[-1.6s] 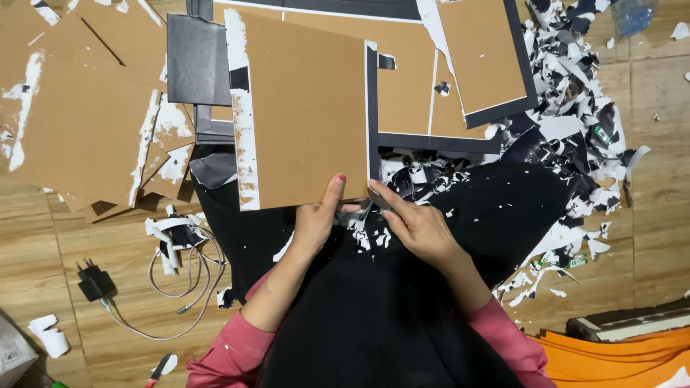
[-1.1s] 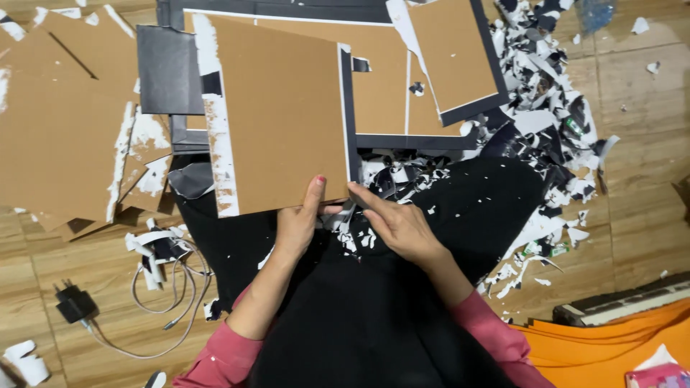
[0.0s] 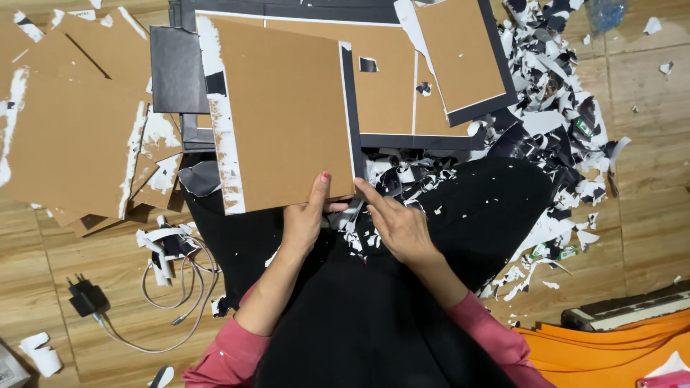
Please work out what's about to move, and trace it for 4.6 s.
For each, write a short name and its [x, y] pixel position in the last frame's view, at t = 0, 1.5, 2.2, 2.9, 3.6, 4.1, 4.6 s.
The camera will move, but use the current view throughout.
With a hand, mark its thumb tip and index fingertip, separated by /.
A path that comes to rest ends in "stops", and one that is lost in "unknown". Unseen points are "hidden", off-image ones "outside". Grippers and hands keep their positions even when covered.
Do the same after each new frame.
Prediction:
brown cardboard panel with torn dark printed cover: [282, 115] [281, 122] [255, 143] [348, 245] [257, 96] [311, 105] [301, 104]
red-handled knife: [365, 204] hidden [417, 253] [444, 306] [420, 273] [417, 232] [408, 205]
left hand: [326, 175]/[330, 169] [324, 177]/[331, 172] [304, 195]/[301, 197] [268, 268]/[279, 277] [245, 198]/[235, 187] [330, 202]/[336, 187] [336, 174]/[337, 171]
right hand: [373, 207]/[357, 181] [379, 207]/[364, 179] [408, 213]/[401, 179] [423, 272]/[413, 255] [400, 242]/[389, 228] [403, 199]/[395, 182] [401, 183]/[392, 167]

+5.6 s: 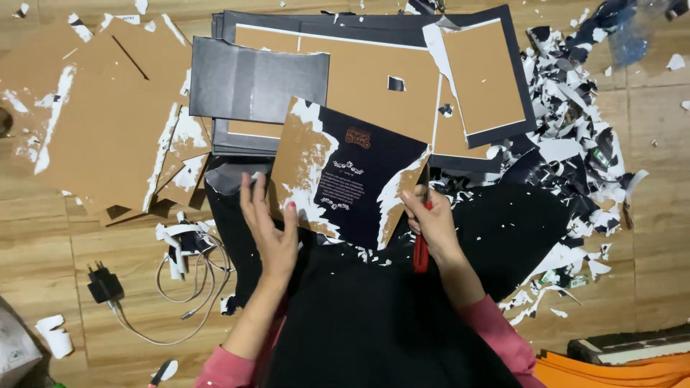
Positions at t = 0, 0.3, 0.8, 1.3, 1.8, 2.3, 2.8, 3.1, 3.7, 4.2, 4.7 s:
brown cardboard panel with torn dark printed cover: [346, 176] [354, 112] [339, 112] [327, 116] [332, 107] [330, 118] [337, 139] [324, 133] [338, 149] [341, 141] [341, 143]
red-handled knife: [422, 232] [405, 225] [408, 211] [395, 203] [422, 192] [407, 216] [479, 206] hidden hidden hidden [402, 226]
left hand: [291, 204]/[259, 175] [321, 232]/[280, 193] [348, 162]/[362, 174] [350, 175]/[365, 180] [365, 172]/[380, 179] [345, 175]/[361, 185] [340, 201]/[349, 212] [329, 190]/[337, 194] [346, 213]/[344, 209] [348, 204]/[347, 203] [344, 209]/[344, 207]
right hand: [408, 191]/[409, 194] [399, 191]/[396, 200] [401, 216]/[403, 188] [396, 213]/[390, 183] [433, 187]/[427, 159] [401, 220]/[396, 187] [506, 159]/[514, 135] [437, 210]/[438, 176] [429, 187]/[424, 151] [382, 228]/[368, 207] [406, 242]/[397, 198]

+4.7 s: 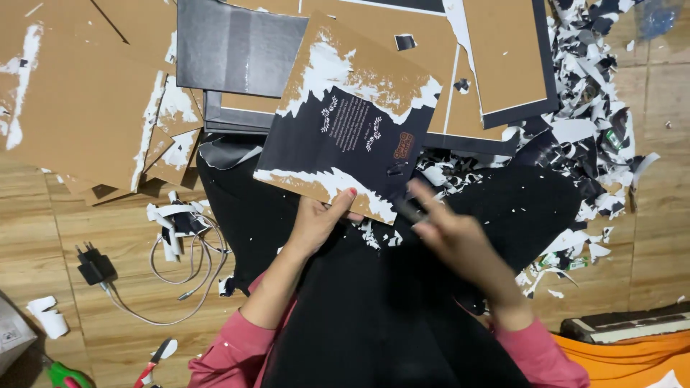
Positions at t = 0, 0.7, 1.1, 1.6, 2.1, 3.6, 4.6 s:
brown cardboard panel with torn dark printed cover: [350, 123] [335, 128] [319, 130] [316, 137] [333, 133] [359, 128] [356, 130]
red-handled knife: [415, 213] [398, 208] [397, 196] [413, 207] [429, 220] [433, 228] [434, 229]
left hand: [353, 194]/[353, 192] [377, 187]/[380, 183] [376, 188]/[381, 179] [366, 200]/[371, 191] [362, 202]/[366, 194] [364, 203]/[368, 200] [359, 202]/[365, 201]
right hand: [419, 231]/[412, 184] [400, 218]/[395, 184] [397, 202]/[390, 171] [491, 169]/[498, 135] [411, 224]/[395, 190] [411, 229]/[397, 194] [405, 226]/[386, 200]

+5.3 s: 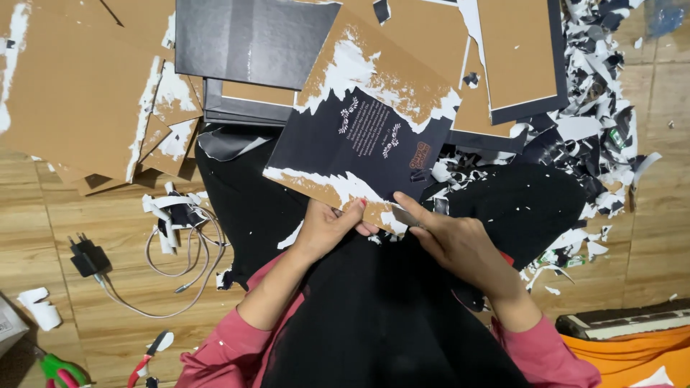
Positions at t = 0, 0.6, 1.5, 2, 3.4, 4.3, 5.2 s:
brown cardboard panel with torn dark printed cover: [363, 125] [365, 135] [371, 138] [368, 132] [299, 106] [298, 114] [338, 75]
red-handled knife: [433, 230] hidden hidden hidden [401, 223] hidden [543, 210]
left hand: [365, 205]/[372, 208] [362, 211]/[368, 217] [370, 210]/[373, 222] [368, 215]/[375, 221] [366, 198]/[372, 192] [376, 201]/[389, 197] [421, 184]/[432, 169]
right hand: [414, 230]/[396, 194] [523, 164]/[529, 126] [560, 168]/[582, 134] [481, 181]/[471, 154] [398, 235]/[395, 195] [482, 185]/[488, 148] [565, 169]/[590, 131]

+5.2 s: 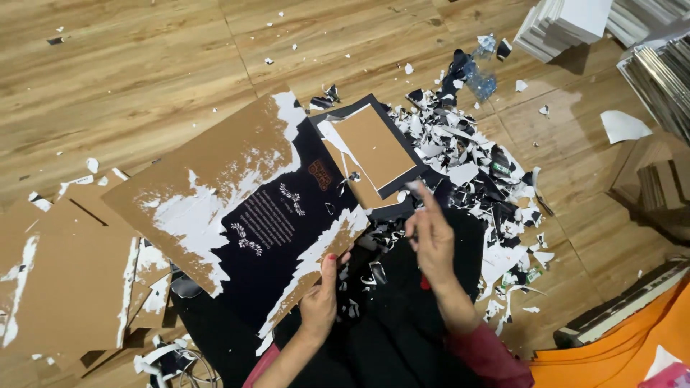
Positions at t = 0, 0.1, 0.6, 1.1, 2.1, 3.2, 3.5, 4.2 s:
brown cardboard panel with torn dark printed cover: [250, 210] [235, 205] [233, 183] [226, 176] [225, 171] [268, 185] [268, 182] [279, 183]
red-handled knife: [423, 246] [440, 239] [376, 247] [372, 234] [357, 226] [392, 269] [376, 266] [380, 268]
left hand: [332, 259]/[343, 245] [326, 254]/[339, 240] [324, 250]/[334, 244] [319, 248]/[333, 244] [311, 239]/[328, 238] [312, 256]/[322, 267] [308, 253]/[319, 262] [305, 250]/[311, 250]
right hand: [420, 214]/[421, 186] [443, 207]/[450, 178] [372, 254]/[363, 220] [369, 243]/[359, 210] [358, 228]/[343, 205] [373, 272]/[353, 243] [368, 266]/[350, 245] [370, 274]/[358, 240]

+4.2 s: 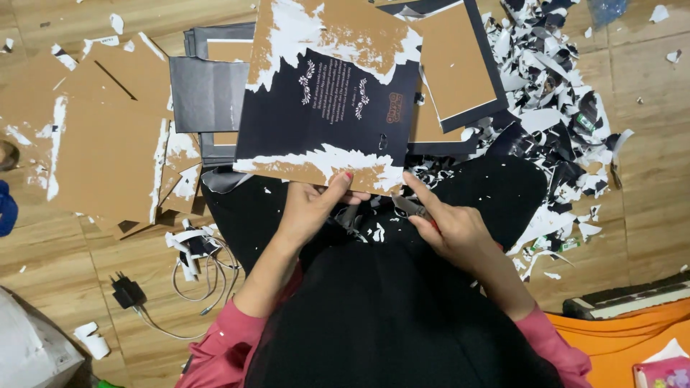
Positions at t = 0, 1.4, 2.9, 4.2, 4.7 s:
brown cardboard panel with torn dark printed cover: [332, 92] [345, 105] [337, 100] [347, 109] [360, 113]
red-handled knife: [426, 216] [414, 212] hidden [432, 228] hidden
left hand: [348, 178]/[353, 178] [356, 182]/[360, 176] [345, 179]/[351, 178] [356, 187]/[363, 182] [362, 192]/[368, 190]
right hand: [413, 218]/[408, 179] [409, 212]/[392, 182] [503, 188]/[504, 148] [414, 230]/[397, 193] [449, 193]/[441, 157]

